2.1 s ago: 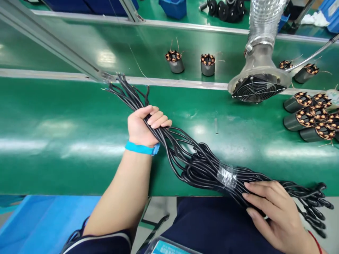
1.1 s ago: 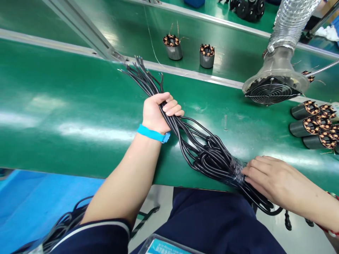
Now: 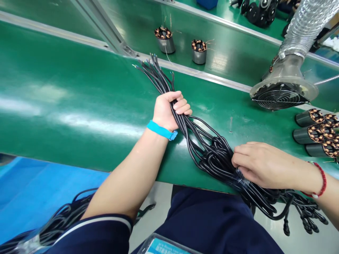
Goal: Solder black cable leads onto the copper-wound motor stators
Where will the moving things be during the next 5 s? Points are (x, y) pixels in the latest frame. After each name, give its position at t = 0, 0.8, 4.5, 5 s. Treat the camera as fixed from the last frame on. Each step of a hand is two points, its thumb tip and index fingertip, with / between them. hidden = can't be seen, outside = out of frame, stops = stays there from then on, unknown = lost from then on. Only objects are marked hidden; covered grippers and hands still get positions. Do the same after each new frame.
bundle of black power cables: (217, 157) (220, 159) hidden (154, 122)
clear plastic wrap: (241, 179) (245, 170) (259, 176) (259, 179)
right hand: (240, 165)/(241, 172) (254, 159)/(256, 163) (313, 181)/(297, 175) unknown

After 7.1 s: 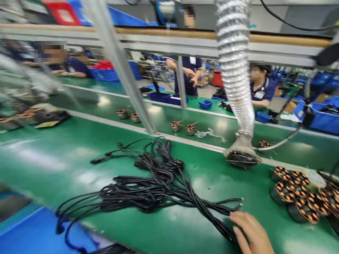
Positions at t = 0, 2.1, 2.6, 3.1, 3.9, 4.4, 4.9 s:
bundle of black power cables: (151, 182) (151, 182) (151, 182) (151, 182) (157, 184) (139, 197) (142, 188)
thin solder wire: hidden hidden hidden (170, 70) (164, 96) (148, 119) (159, 123)

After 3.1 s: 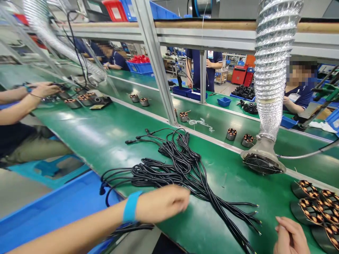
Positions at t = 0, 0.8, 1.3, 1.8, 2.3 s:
bundle of black power cables: (172, 166) (174, 170) (161, 178) (164, 172) (165, 174)
thin solder wire: (201, 64) (191, 89) (175, 109) (184, 115) hidden
left hand: (193, 201)/(193, 204) (192, 146)/(190, 146) (160, 165)/(169, 162) (164, 154)/(176, 150) unknown
right hand: (283, 222)/(275, 224) (251, 218)/(251, 207) (224, 233)/(226, 229) (203, 192)/(212, 172) (200, 188)/(203, 173)

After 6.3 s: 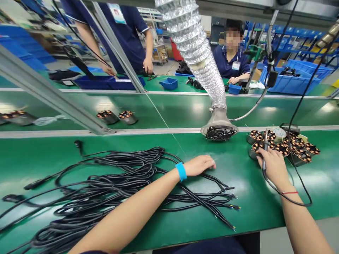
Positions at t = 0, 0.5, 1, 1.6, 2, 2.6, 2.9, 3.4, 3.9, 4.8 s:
soldering iron: (265, 152) (234, 163) (231, 159) (230, 161) (230, 161) (235, 157) (242, 159) (257, 168) (279, 183) (235, 165)
copper-wound motor stator: (256, 151) (224, 165) (219, 167) (220, 166) (220, 166) (224, 162) stops
thin solder wire: (162, 116) (157, 110) (176, 109) (168, 117) (164, 118) (159, 120) (173, 113) (178, 117) (174, 114) (182, 116)
left hand: (215, 164)/(214, 170) (212, 152)/(216, 150) (210, 156)/(210, 159) (215, 164)/(207, 164) (216, 154)/(212, 164) (221, 167)/(217, 177) (213, 181)/(214, 179) (211, 178)/(210, 180) (214, 167)/(213, 169) (217, 166)/(216, 176)
right hand: (260, 156)/(257, 152) (229, 173)/(225, 170) (225, 173)/(222, 162) (219, 174)/(221, 163) (219, 174)/(221, 164) (224, 171)/(225, 159) (234, 168)/(231, 161) unknown

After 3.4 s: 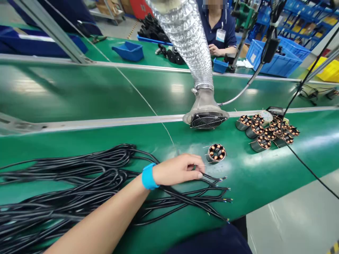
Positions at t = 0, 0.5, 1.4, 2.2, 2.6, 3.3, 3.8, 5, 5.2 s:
soldering iron: (252, 160) (276, 175) (229, 160) (226, 161) (237, 171) (229, 177) (228, 176) (220, 159) (221, 158)
thin solder wire: (146, 102) (137, 97) (152, 101) (129, 113) (130, 116) (134, 120) (133, 121) (124, 117) (120, 117)
left hand: (202, 177)/(200, 178) (204, 164)/(202, 166) (209, 164)/(207, 173) (201, 156)/(200, 161) (197, 152)/(197, 155) (198, 150)/(198, 154) (198, 149)/(199, 154) (201, 153)/(201, 156) (201, 150)/(199, 151)

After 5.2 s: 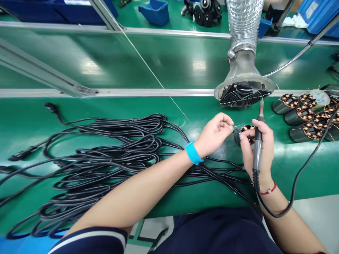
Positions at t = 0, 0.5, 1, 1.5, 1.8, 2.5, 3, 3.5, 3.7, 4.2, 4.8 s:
soldering iron: (258, 140) (261, 139) (262, 139) (276, 172) (272, 174) (271, 174) (278, 156) (263, 145) (261, 145) (261, 146) (257, 142)
thin solder wire: (156, 78) (162, 79) (180, 78) (161, 88) (162, 89) (165, 92) (164, 91) (163, 85) (161, 83) (186, 79) (169, 85)
left hand: (234, 128)/(232, 129) (238, 129)/(235, 130) (235, 132)/(237, 137) (231, 137)/(232, 139) (231, 137)/(231, 138) (232, 136)/(232, 137) (232, 136)/(232, 136) (233, 135)/(233, 135) (236, 137)/(235, 139) (239, 138)/(242, 144) (228, 136)/(234, 140)
right hand: (241, 137)/(251, 122) (242, 136)/(255, 120) (242, 135)/(255, 119) (262, 167)/(266, 156) (259, 170)/(256, 162) (257, 169)/(257, 160) (262, 151)/(274, 132) (248, 142)/(258, 127) (244, 142)/(257, 126) (243, 144)/(256, 127) (243, 144)/(251, 126)

